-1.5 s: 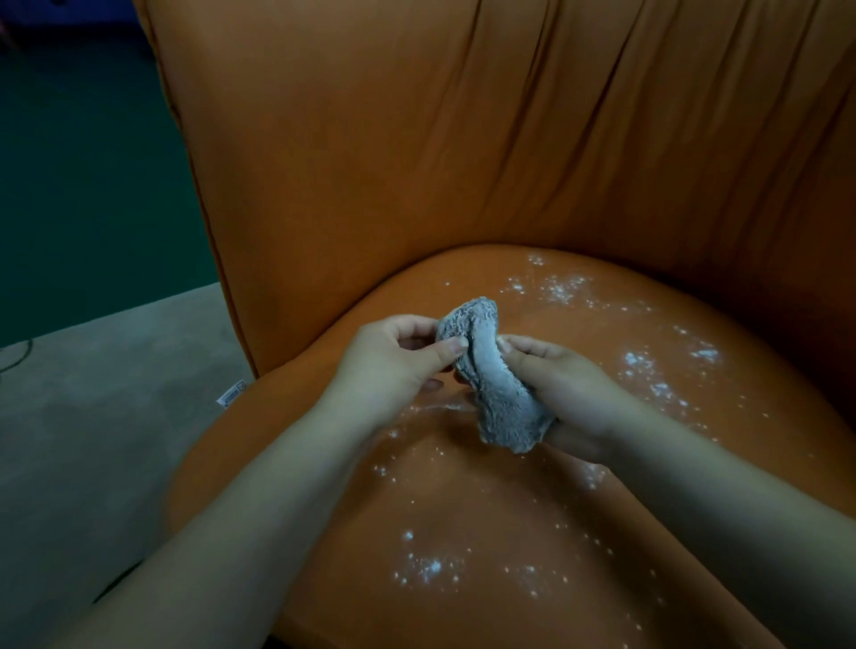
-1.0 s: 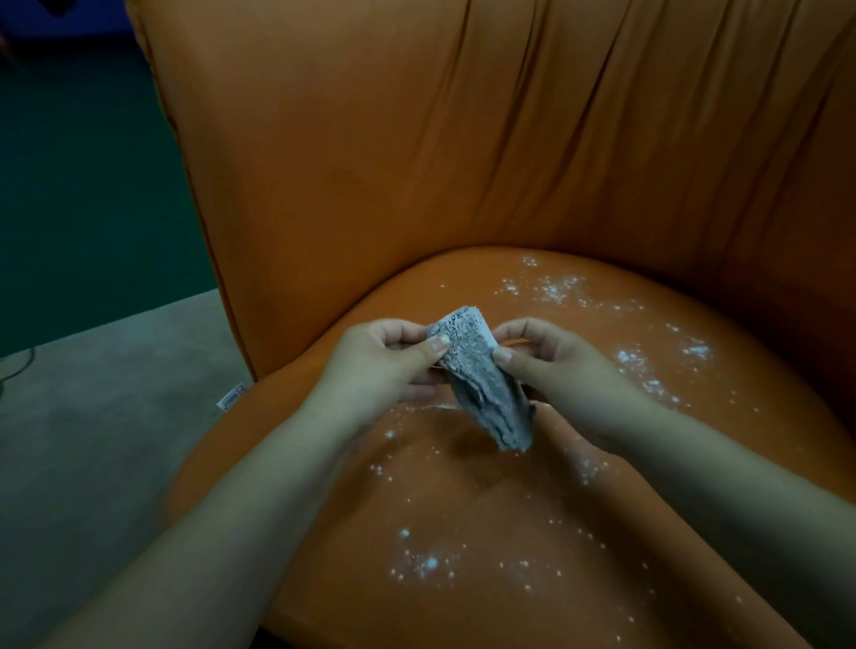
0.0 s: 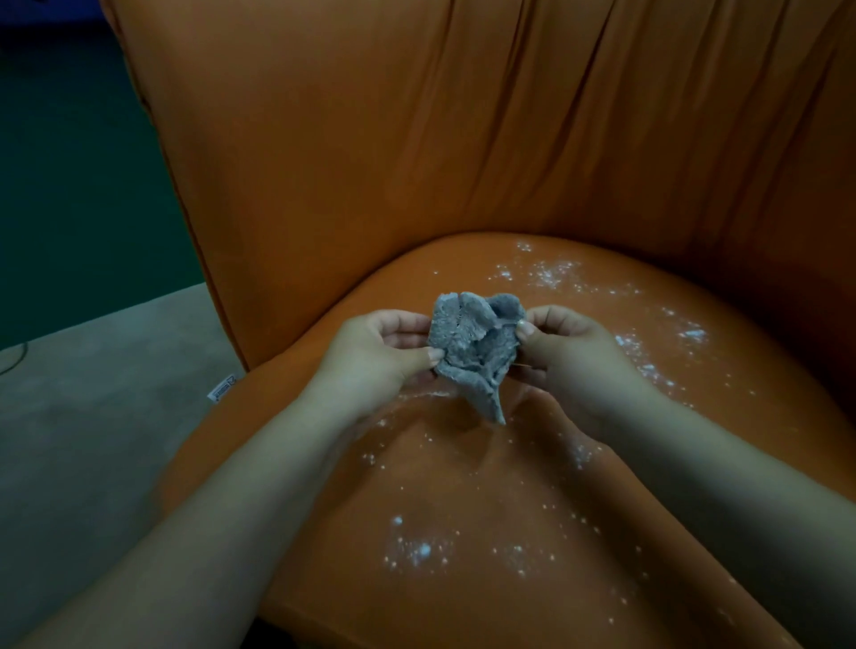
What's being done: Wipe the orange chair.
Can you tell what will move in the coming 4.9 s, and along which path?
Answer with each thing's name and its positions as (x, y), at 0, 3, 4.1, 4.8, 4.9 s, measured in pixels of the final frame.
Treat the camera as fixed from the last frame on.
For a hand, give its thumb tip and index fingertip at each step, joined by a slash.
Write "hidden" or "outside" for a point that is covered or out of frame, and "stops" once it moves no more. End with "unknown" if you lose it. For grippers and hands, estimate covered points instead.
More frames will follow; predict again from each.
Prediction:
gray cleaning cloth: (476, 345) (417, 372) (378, 351) (418, 366) (382, 411)
left hand: (441, 357)/(440, 329) (340, 367)/(346, 335) (314, 386)/(312, 346) stops
right hand: (515, 326)/(509, 333) (416, 382)/(405, 336) (373, 354)/(362, 321) (413, 367)/(405, 330) (376, 423)/(365, 376)

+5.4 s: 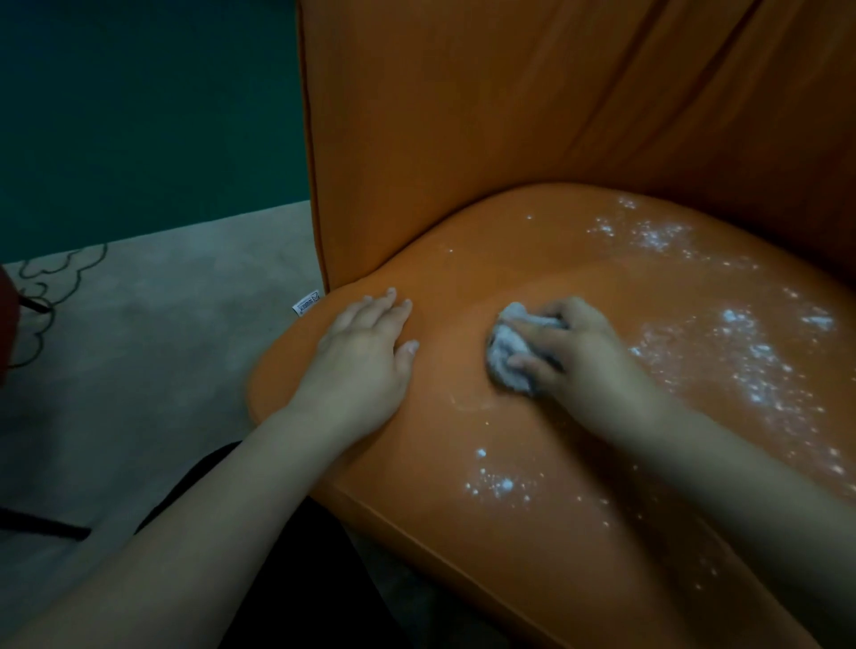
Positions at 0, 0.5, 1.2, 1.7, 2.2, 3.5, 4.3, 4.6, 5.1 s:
gray cleaning cloth: (516, 349) (521, 349) (498, 377) (505, 389) (497, 433) (579, 420) (634, 387) (669, 394) (631, 418)
left hand: (413, 336)/(407, 292) (414, 340)/(408, 293) (419, 344)/(412, 297) (420, 346)/(414, 299) (431, 378)/(423, 323) (488, 378)/(483, 321) (524, 360)/(515, 306) (526, 362)/(519, 308) (543, 388)/(540, 328)
right hand: (508, 354)/(503, 310) (511, 359)/(517, 313) (473, 405)/(480, 347) (489, 409)/(490, 347) (478, 474)/(484, 397) (562, 453)/(562, 377) (622, 412)/(610, 355) (651, 414)/(637, 355) (621, 444)/(611, 374)

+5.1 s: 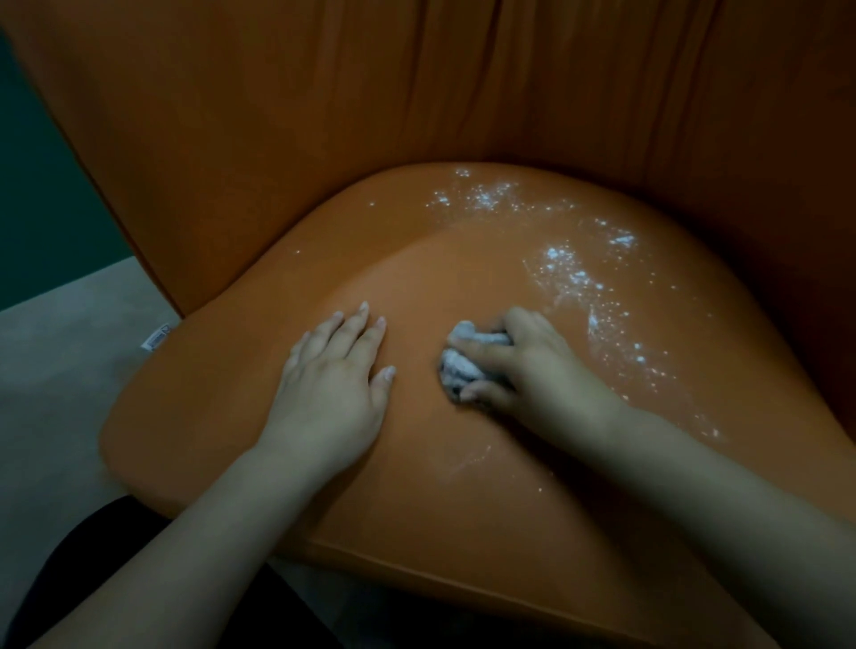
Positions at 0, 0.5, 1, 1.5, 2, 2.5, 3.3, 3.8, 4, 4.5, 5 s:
gray cleaning cloth: (468, 363) (508, 398) (478, 433) (533, 414) (617, 401) (604, 377) (564, 421) (561, 397) (529, 425) (706, 406) (726, 408)
left hand: (390, 358)/(381, 304) (391, 369)/(386, 316) (389, 374)/(385, 321) (452, 378)/(450, 322) (476, 376)/(474, 323) (475, 375)/(475, 324) (470, 378)/(474, 325) (455, 378)/(462, 328) (451, 380)/(457, 327) (500, 368)/(498, 319) (505, 365)/(501, 320)
right hand: (459, 388)/(449, 329) (498, 427)/(484, 361) (465, 479)/(452, 403) (522, 452)/(509, 378) (598, 424)/(597, 358) (588, 402)/(585, 346) (563, 454)/(532, 388) (539, 439)/(534, 362) (518, 469)/(503, 393) (690, 434)/(682, 362) (716, 440)/(689, 367)

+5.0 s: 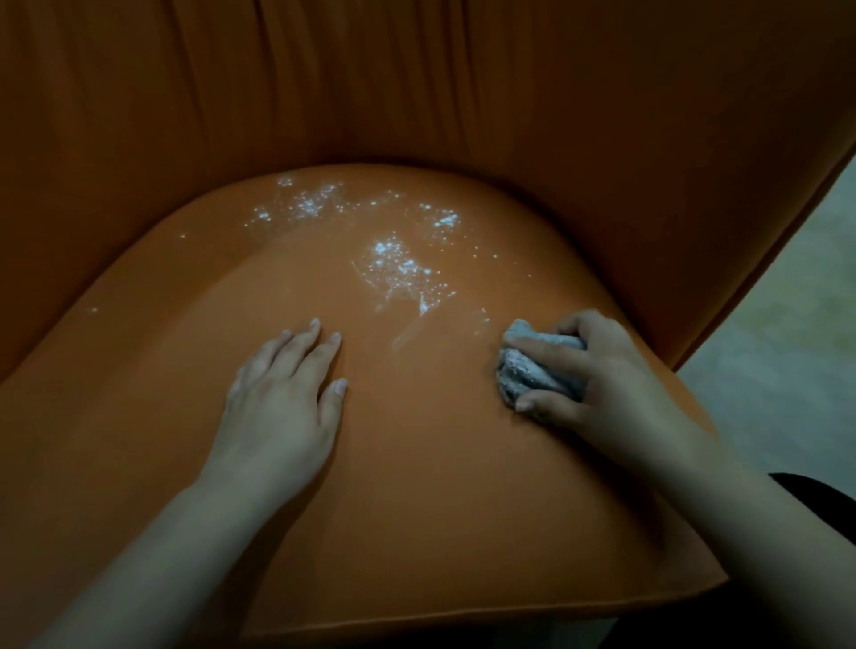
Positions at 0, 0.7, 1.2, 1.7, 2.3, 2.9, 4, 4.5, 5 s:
gray cleaning cloth: (532, 365) (518, 330) (508, 277) (455, 280) (452, 287) (418, 267) (398, 229) (420, 220) (440, 212)
left hand: (338, 377)/(333, 330) (339, 372)/(334, 329) (339, 364)/(336, 319) (332, 331)/(325, 287) (333, 333)/(326, 291) (331, 327)/(326, 286) (315, 266)/(306, 238) unknown
right hand: (523, 400)/(503, 333) (499, 356)/(503, 293) (488, 287)/(501, 238) (437, 302)/(437, 254) (433, 309)/(432, 255) (400, 294)/(403, 241) (381, 245)/(378, 205) unknown

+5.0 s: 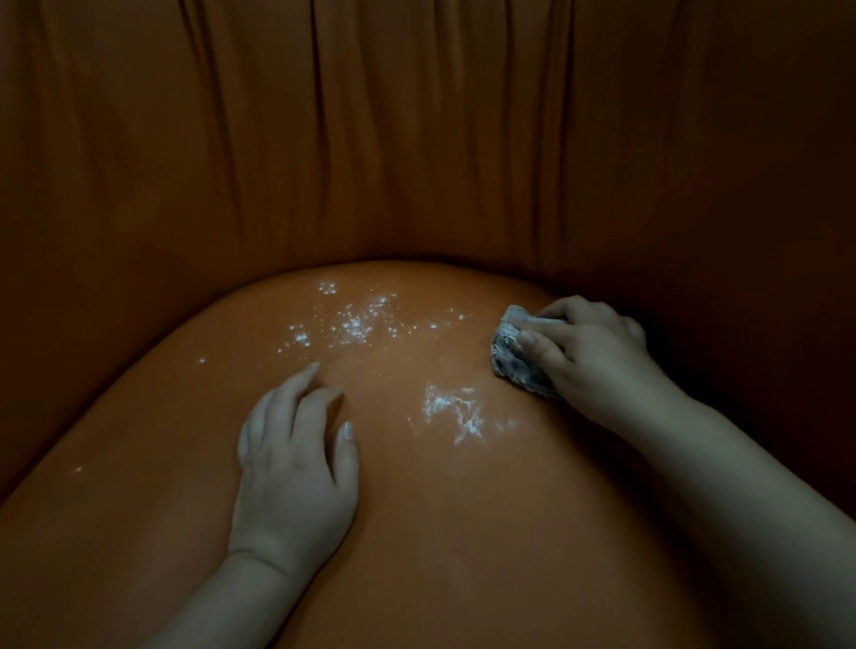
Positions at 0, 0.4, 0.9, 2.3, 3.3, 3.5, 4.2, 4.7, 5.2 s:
gray cleaning cloth: (520, 351) (550, 330) (514, 347) (454, 364) (413, 423) (459, 396) (471, 399) (404, 479) (392, 508)
left hand: (341, 427)/(336, 395) (345, 426)/(340, 398) (345, 427)/(339, 401) (343, 428)/(337, 397) (343, 428)/(339, 397) (343, 426)/(338, 398) (326, 416)/(330, 395) (288, 499)/(279, 437) (298, 522)/(281, 447)
right hand: (517, 334)/(504, 319) (553, 303)/(551, 271) (514, 365)/(505, 325) (445, 368)/(446, 320) (406, 457)/(390, 407) (453, 426)/(436, 379) (467, 418)/(445, 370) (402, 515)/(377, 464) (391, 538)/(367, 478)

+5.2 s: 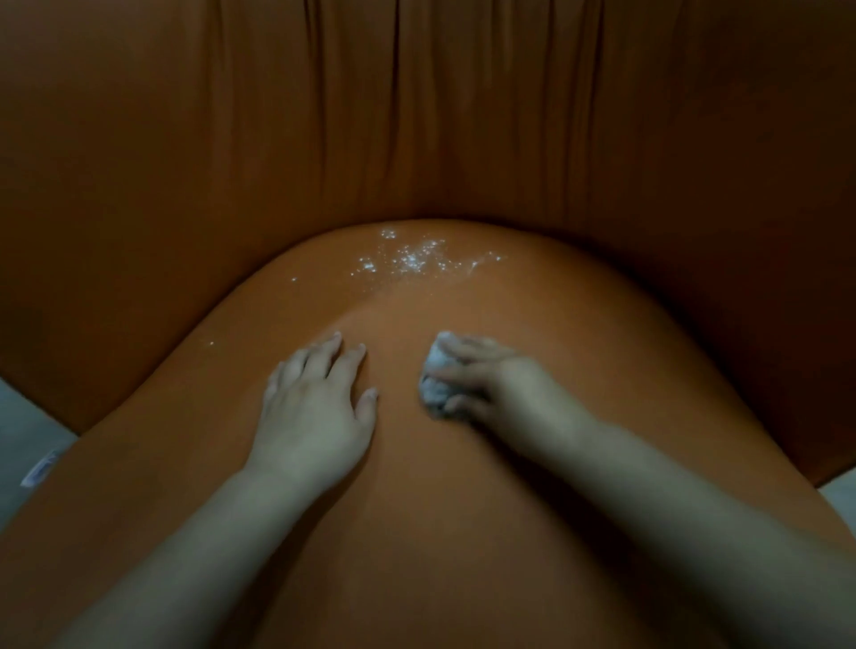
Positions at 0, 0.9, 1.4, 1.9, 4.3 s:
gray cleaning cloth: (443, 376) (485, 275) hidden hidden hidden
left hand: (373, 382)/(359, 335) (347, 340)/(331, 305) unknown
right hand: (442, 395)/(424, 355) (479, 284)/(475, 255) unknown

